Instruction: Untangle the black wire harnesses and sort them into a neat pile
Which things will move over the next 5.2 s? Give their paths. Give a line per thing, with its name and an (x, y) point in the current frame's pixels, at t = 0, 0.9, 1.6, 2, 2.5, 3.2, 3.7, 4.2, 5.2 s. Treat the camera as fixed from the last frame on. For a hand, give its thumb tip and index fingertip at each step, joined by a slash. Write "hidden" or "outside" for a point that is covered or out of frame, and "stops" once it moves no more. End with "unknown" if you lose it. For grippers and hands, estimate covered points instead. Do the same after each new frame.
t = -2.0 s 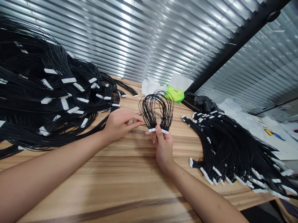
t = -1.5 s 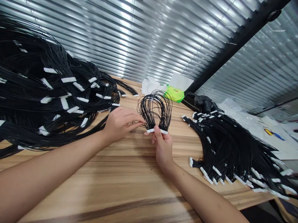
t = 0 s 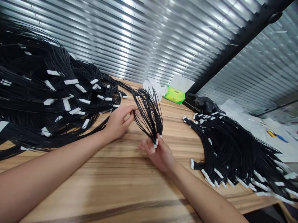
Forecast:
black wire harness with white connectors: (149, 115) (152, 113) (138, 116) (136, 119) (137, 119) (150, 113) (155, 113) (153, 116) (150, 116)
left hand: (136, 114)/(141, 111) (143, 121)/(148, 113) unknown
right hand: (158, 133)/(154, 150) (164, 130)/(162, 148) (147, 131)/(142, 143) (144, 134)/(140, 144) (143, 136)/(140, 139) (154, 126)/(150, 134) (154, 125)/(150, 133) (154, 124)/(151, 135) (153, 125)/(150, 136)

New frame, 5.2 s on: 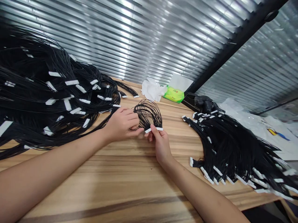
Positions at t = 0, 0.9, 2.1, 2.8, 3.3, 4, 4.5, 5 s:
black wire harness with white connectors: (149, 115) (134, 122) (137, 118) (156, 109) (155, 110) (151, 113) (150, 112) (155, 109)
left hand: (143, 128)/(132, 129) (140, 118)/(140, 121) (145, 120)/(142, 122) (145, 122)/(147, 124) (143, 124)/(147, 123) (144, 126)/(143, 126) (142, 124)/(133, 126) (144, 121)/(149, 126)
right hand: (151, 123)/(149, 134) (147, 137)/(142, 146) (145, 130)/(142, 141) (157, 123)/(153, 132) (156, 123)/(152, 133) (152, 122)/(148, 133) (155, 121)/(152, 131) (162, 123)/(161, 139)

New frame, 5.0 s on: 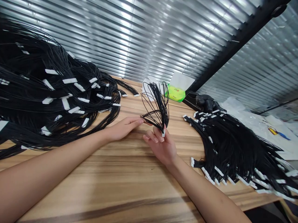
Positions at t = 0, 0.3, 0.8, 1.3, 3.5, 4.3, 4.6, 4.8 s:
black wire harness with white connectors: (156, 108) (149, 114) (135, 119) (136, 116) (137, 117) (156, 111) stops
left hand: (144, 121)/(150, 125) (144, 119)/(144, 121) (139, 113)/(139, 107) (142, 118)/(142, 118) (145, 122)/(145, 124) (142, 120)/(146, 118) (144, 121)/(143, 120) (144, 125)/(138, 125)
right hand: (164, 124)/(163, 139) (155, 132)/(154, 148) (142, 134)/(140, 146) (145, 131)/(143, 141) (145, 130)/(142, 142) (156, 123)/(152, 132) (156, 123)/(151, 133) (158, 122)/(154, 131)

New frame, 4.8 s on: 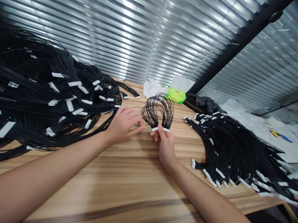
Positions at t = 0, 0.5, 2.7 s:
black wire harness with white connectors: (157, 112) (149, 113) (137, 118)
left hand: (145, 126)/(139, 126) (143, 116)/(145, 116) (138, 110)/(139, 112)
right hand: (159, 123)/(155, 132) (156, 128)/(155, 140) (150, 131)/(150, 143)

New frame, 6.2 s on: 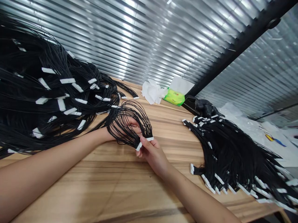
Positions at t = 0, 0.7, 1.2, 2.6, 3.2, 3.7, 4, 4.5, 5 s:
black wire harness with white connectors: (131, 124) (129, 124) (139, 118) (151, 118) (153, 114) (153, 115) (149, 117) (142, 121) (134, 122)
left hand: (144, 132)/(141, 133) (137, 113)/(129, 119) unknown
right hand: (141, 137)/(138, 147) (139, 138)/(136, 149) (147, 131)/(143, 141) (152, 127)/(148, 137) (157, 125)/(154, 134) (158, 129)/(155, 144) (154, 129)/(152, 142) (149, 135)/(151, 151) (148, 135)/(149, 148)

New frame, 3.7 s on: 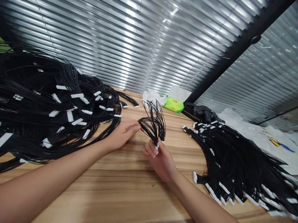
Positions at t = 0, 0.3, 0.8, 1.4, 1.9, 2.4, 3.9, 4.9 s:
black wire harness with white connectors: (154, 123) (149, 125) (143, 129) (136, 130) (135, 131) (131, 134) (133, 132) (153, 124)
left hand: (141, 127)/(144, 131) (140, 124)/(138, 124) (137, 120)/(142, 118) (140, 127)/(142, 129) (141, 126)/(143, 127) (143, 132)/(145, 132) (143, 130)/(144, 129) (143, 134)/(146, 135)
right hand: (158, 136)/(156, 151) (154, 137)/(153, 150) (150, 143)/(153, 159) (149, 142)/(151, 156) (148, 143)/(148, 157) (142, 148)/(141, 162) (144, 145)/(141, 157) (155, 135)/(153, 147)

